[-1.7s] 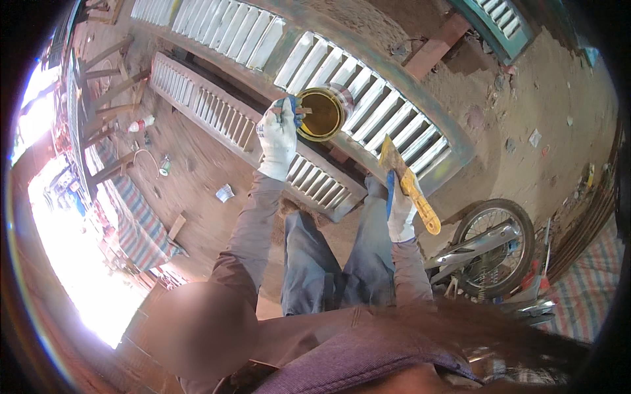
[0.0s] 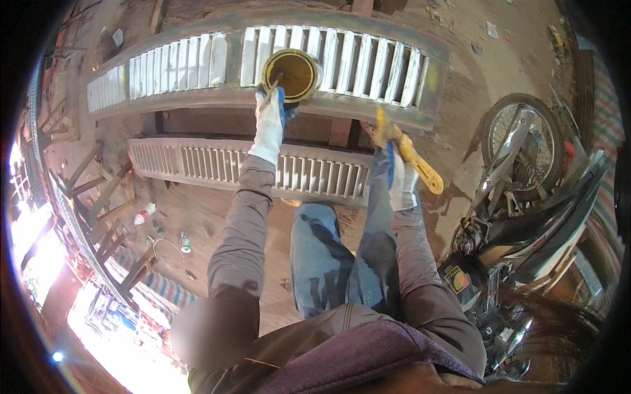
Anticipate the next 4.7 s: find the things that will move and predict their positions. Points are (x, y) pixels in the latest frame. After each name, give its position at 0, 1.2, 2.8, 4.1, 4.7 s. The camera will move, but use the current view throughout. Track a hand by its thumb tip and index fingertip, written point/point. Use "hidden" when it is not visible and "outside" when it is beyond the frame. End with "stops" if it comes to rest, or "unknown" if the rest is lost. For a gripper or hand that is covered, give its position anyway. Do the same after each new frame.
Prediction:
yellow-handled putty knife: (405, 150) (400, 150) (405, 143) (373, 132) (402, 147)
red and yellow putty can with stir stick: (293, 76) (261, 49) stops
left hand: (278, 88)/(270, 85) (270, 176)/(269, 174) (318, 231)/(310, 227) stops
right hand: (393, 144)/(394, 134) (403, 140)/(405, 129) (399, 130)/(394, 116) (371, 118)/(362, 107) (394, 130)/(388, 117)

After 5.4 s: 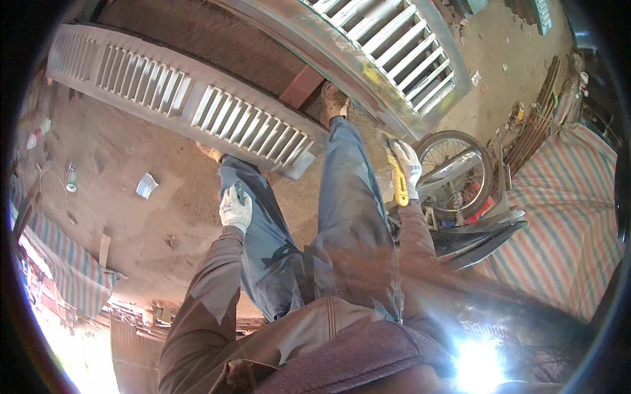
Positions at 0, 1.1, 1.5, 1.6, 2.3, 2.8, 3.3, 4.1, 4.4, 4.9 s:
yellow-handled putty knife: (396, 171) (346, 132) (372, 123) (373, 133) (366, 114) (375, 102) (365, 97) (349, 63) (321, 71) (328, 47)
right hand: (399, 148)/(403, 138) (351, 113)/(348, 97) (370, 105)/(371, 91) (373, 108)/(375, 93) (367, 93)/(362, 75) (369, 79)/(362, 60) (361, 79)/(360, 60) (340, 51)/(335, 33) (319, 49)/(320, 34) (318, 31)/(322, 19)

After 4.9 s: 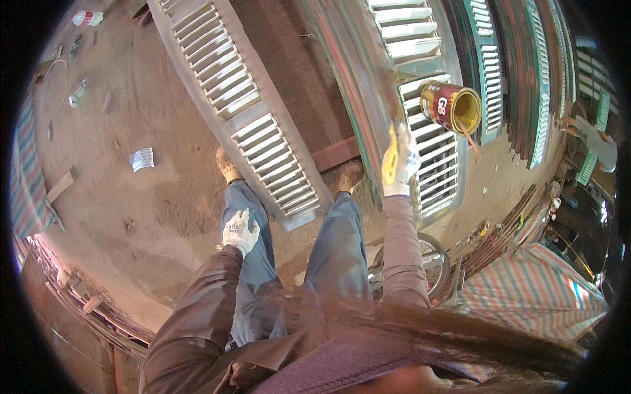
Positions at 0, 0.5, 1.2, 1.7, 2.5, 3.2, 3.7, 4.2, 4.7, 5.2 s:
yellow-handled putty knife: (392, 146) (391, 133) (379, 179) (377, 116) (386, 150) (359, 127) (372, 93) (391, 88) (367, 127) (353, 113)
left hand: (254, 223)/(248, 211) (254, 224)/(248, 211) (255, 224)/(249, 213) (253, 226)/(248, 214) (254, 224)/(250, 212) (253, 218)/(247, 206) (242, 205)/(239, 190) (240, 186)/(240, 173) (204, 119)/(204, 104) (170, 114)/(172, 102)
right hand: (393, 132)/(399, 123) (391, 123)/(394, 110) (379, 162)/(382, 150) (382, 112)/(383, 98) (387, 138)/(391, 122) (363, 115)/(366, 100) (371, 97)/(375, 86) (386, 94)/(394, 86) (366, 117)/(371, 104) (359, 101)/(367, 87)

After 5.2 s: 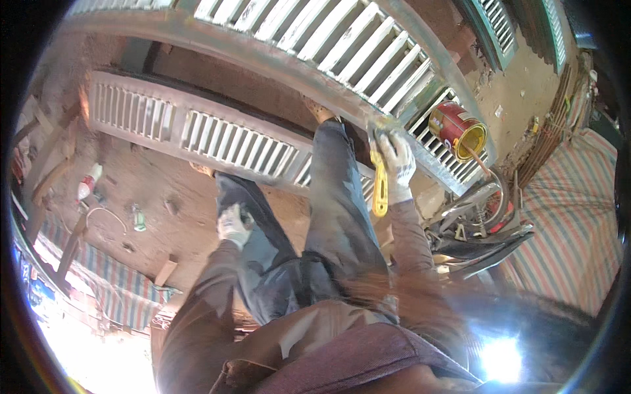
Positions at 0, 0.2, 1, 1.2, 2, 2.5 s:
yellow-handled putty knife: (379, 170) (372, 157) (366, 165) (365, 172) (404, 152) (372, 124)
left hand: (248, 218)/(241, 207) (235, 220)/(227, 206) (239, 217)/(232, 205) (239, 215)/(233, 203) (237, 215)/(232, 203) (234, 217)/(227, 205)
right hand: (378, 151)/(379, 139) (374, 139)/(377, 124) (372, 148)/(373, 132) (363, 148)/(365, 135) (397, 153)/(404, 146) (361, 129)/(372, 119)

